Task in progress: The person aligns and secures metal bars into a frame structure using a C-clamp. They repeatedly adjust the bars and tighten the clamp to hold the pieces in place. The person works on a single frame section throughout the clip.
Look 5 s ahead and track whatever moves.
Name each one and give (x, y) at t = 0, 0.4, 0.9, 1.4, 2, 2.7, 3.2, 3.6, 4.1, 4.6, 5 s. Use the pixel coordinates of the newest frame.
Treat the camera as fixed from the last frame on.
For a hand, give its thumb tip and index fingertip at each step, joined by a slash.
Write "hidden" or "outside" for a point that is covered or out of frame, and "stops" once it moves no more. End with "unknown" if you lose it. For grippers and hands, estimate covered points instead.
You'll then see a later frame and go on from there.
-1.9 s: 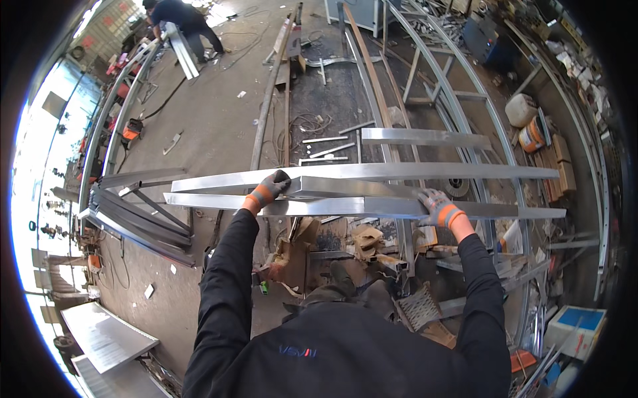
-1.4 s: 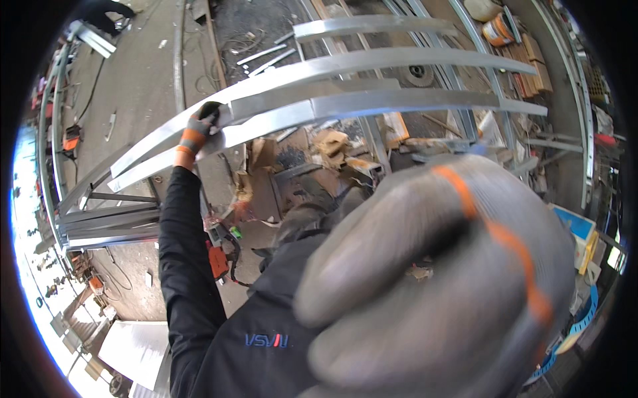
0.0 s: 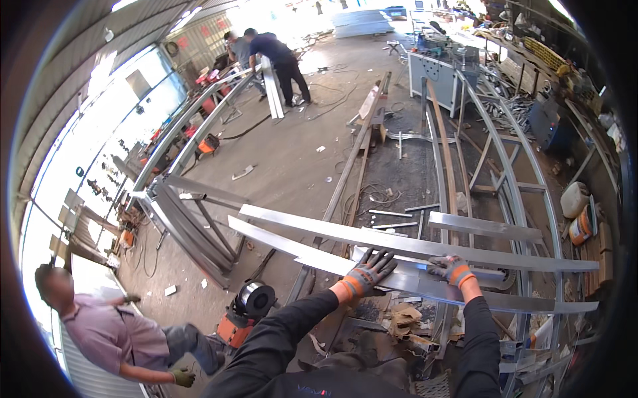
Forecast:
short rectangular metal tube: (414, 266) (413, 270) (414, 271) (418, 276) (441, 282) (436, 275) (424, 269) stops
long sleeved metal bar: (414, 285) (414, 285) (414, 287) (416, 291) (432, 298) (428, 288) (417, 285) stops
left hand: (383, 295)/(397, 261) (382, 290)/(396, 255) (380, 286)/(396, 255) (380, 287)/(396, 256) (372, 287)/(391, 253) (376, 283)/(390, 251) (371, 285)/(384, 275) (384, 285)/(401, 273) (386, 287)/(399, 259) (387, 285)/(409, 260) (396, 286)/(402, 255)
right hand: (430, 274)/(431, 262) (430, 273)/(432, 267) (447, 311)/(454, 272) (446, 309)/(451, 272) (440, 312)/(440, 279) (442, 303)/(439, 270) (449, 303)/(444, 270) (448, 303)/(444, 272) (448, 304)/(443, 274) stops

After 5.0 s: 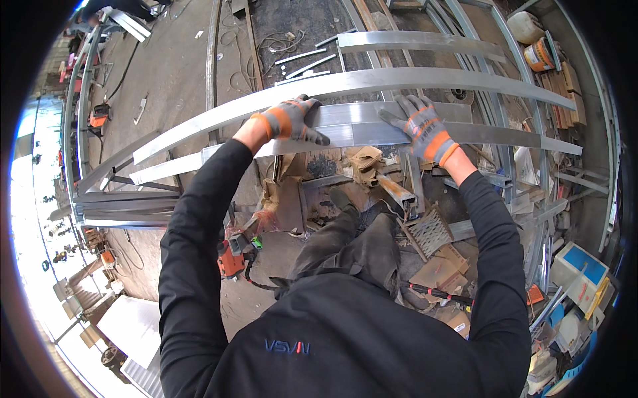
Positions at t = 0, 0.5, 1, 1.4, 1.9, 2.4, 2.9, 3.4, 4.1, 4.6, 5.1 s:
short rectangular metal tube: (361, 112) (363, 111) (363, 112) (358, 113) (340, 116) (362, 115) (378, 128) (373, 120) (369, 115) (368, 115) (372, 139)
long sleeved metal bar: (352, 134) (353, 134) (353, 135) (352, 135) (347, 136) (360, 137) (374, 149) (374, 141) (364, 138) (364, 138) (369, 160)
left hand: (324, 148)/(316, 102) (331, 141)/(322, 109) (332, 137)/(319, 105) (324, 152)/(322, 97) (325, 145)/(326, 101) (318, 139)/(323, 102) (321, 161)/(320, 116) (317, 151)/(320, 106) (325, 151)/(328, 105) (324, 146)/(331, 105) (329, 155)/(337, 124)
right hand: (403, 145)/(380, 113) (405, 147)/(386, 104) (405, 147)/(386, 104) (406, 147)/(387, 111) (406, 147)/(388, 111) (404, 136)/(386, 111) (388, 140)/(375, 123) (409, 149)/(386, 111) (419, 146)/(401, 107) (423, 143)/(405, 114) (419, 167)/(408, 136)

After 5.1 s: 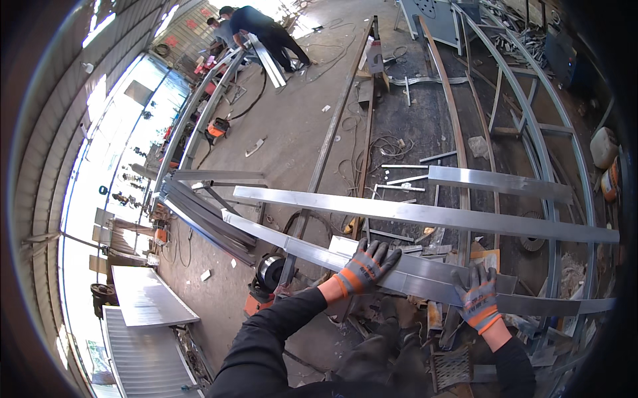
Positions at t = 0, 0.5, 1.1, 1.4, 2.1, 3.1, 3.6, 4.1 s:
short rectangular metal tube: (424, 269) (428, 257) (426, 257) (423, 256) (418, 256) (420, 255) (420, 256) hidden
long sleeved metal bar: (414, 286) (419, 275) (416, 275) (414, 275) (410, 274) (409, 274) (413, 271) (414, 279)
right hand: (455, 304)/(456, 274) (463, 285)/(456, 261) (459, 289)/(456, 259) (455, 296)/(467, 253) (449, 279)/(460, 247) (445, 292)/(440, 248) stops

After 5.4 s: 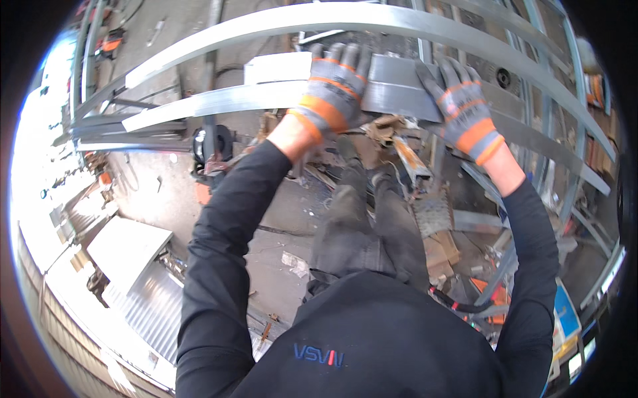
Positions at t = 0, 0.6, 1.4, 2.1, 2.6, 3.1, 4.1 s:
short rectangular metal tube: (389, 70) (438, 81) (420, 77) (410, 76) (402, 74) (438, 84) (406, 69)
long sleeved metal bar: (379, 98) (429, 107) (405, 103) (395, 103) (388, 97) (407, 100) (391, 96)
left hand: (366, 108)/(363, 51) (366, 111)/(366, 49) (365, 109)/(372, 48) (361, 110)/(377, 51) (328, 109)/(343, 56) (329, 103)/(352, 56) (372, 108)/(358, 45)
right hand: (428, 126)/(412, 66) (503, 143)/(516, 90) (499, 127)/(505, 80) (492, 135)/(497, 80) (497, 135)/(501, 90) (499, 126)/(502, 87) (495, 132)/(500, 85)

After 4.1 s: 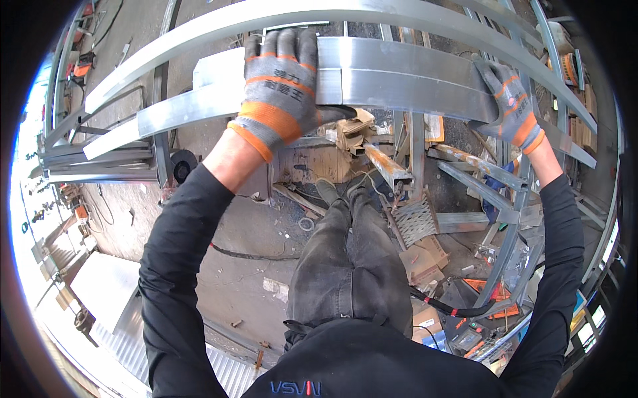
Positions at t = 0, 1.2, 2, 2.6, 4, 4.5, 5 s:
short rectangular metal tube: (369, 55) (350, 57) (383, 58) (388, 59) (346, 19) (388, 59) (393, 61)
long sleeved metal bar: (354, 88) (342, 90) (373, 93) (384, 90) (378, 60) (396, 86) (396, 93)
short flat metal offcut: hidden hidden hidden hidden (513, 210) (518, 207) (538, 188)
left hand: (333, 105)/(309, 30) (328, 99)/(317, 33) (326, 104)/(320, 32) (320, 104)/(317, 34) (268, 91)/(269, 28) (311, 108)/(298, 36) (328, 109)/(319, 34)
right hand: (478, 118)/(479, 62) (381, 140)/(338, 81) (452, 115)/(446, 63) (447, 116)/(451, 56) (422, 200)/(426, 196) (517, 202)/(526, 207) (531, 205)/(547, 201)

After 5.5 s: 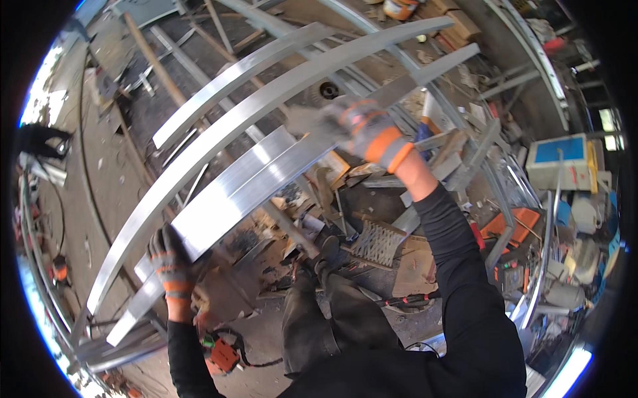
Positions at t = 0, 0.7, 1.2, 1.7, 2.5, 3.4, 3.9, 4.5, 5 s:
short rectangular metal tube: (219, 189) (218, 189) (218, 185) (206, 203) (208, 202) (201, 209) (192, 216) (190, 218) (208, 170)
long sleeved metal bar: (239, 202) (242, 199) (237, 201) (216, 227) (216, 228) (209, 233) (204, 237) (200, 240) (234, 195)
flat rectangular metal plate: (414, 194) (414, 194) (420, 202) (263, 193) (246, 198) (234, 208) (198, 235) stops
short flat metal offcut: (317, 121) (451, 145) hidden hidden hidden hidden hidden hidden hidden
left hand: (204, 253)/(165, 223) (198, 254)/(162, 224) (202, 256)/(163, 227) (209, 251)/(166, 222) (207, 253)/(166, 223) (209, 252)/(166, 221) (208, 248)/(167, 219) (204, 245)/(169, 219) (188, 264)/(157, 230)
right hand: (346, 133)/(343, 115) (425, 163)/(428, 147) (429, 193)/(424, 182) (279, 197)/(256, 185) (275, 200)/(252, 182) (283, 196)/(239, 158) (264, 220)/(224, 180) (225, 270)/(193, 246) (350, 236)/(359, 233)

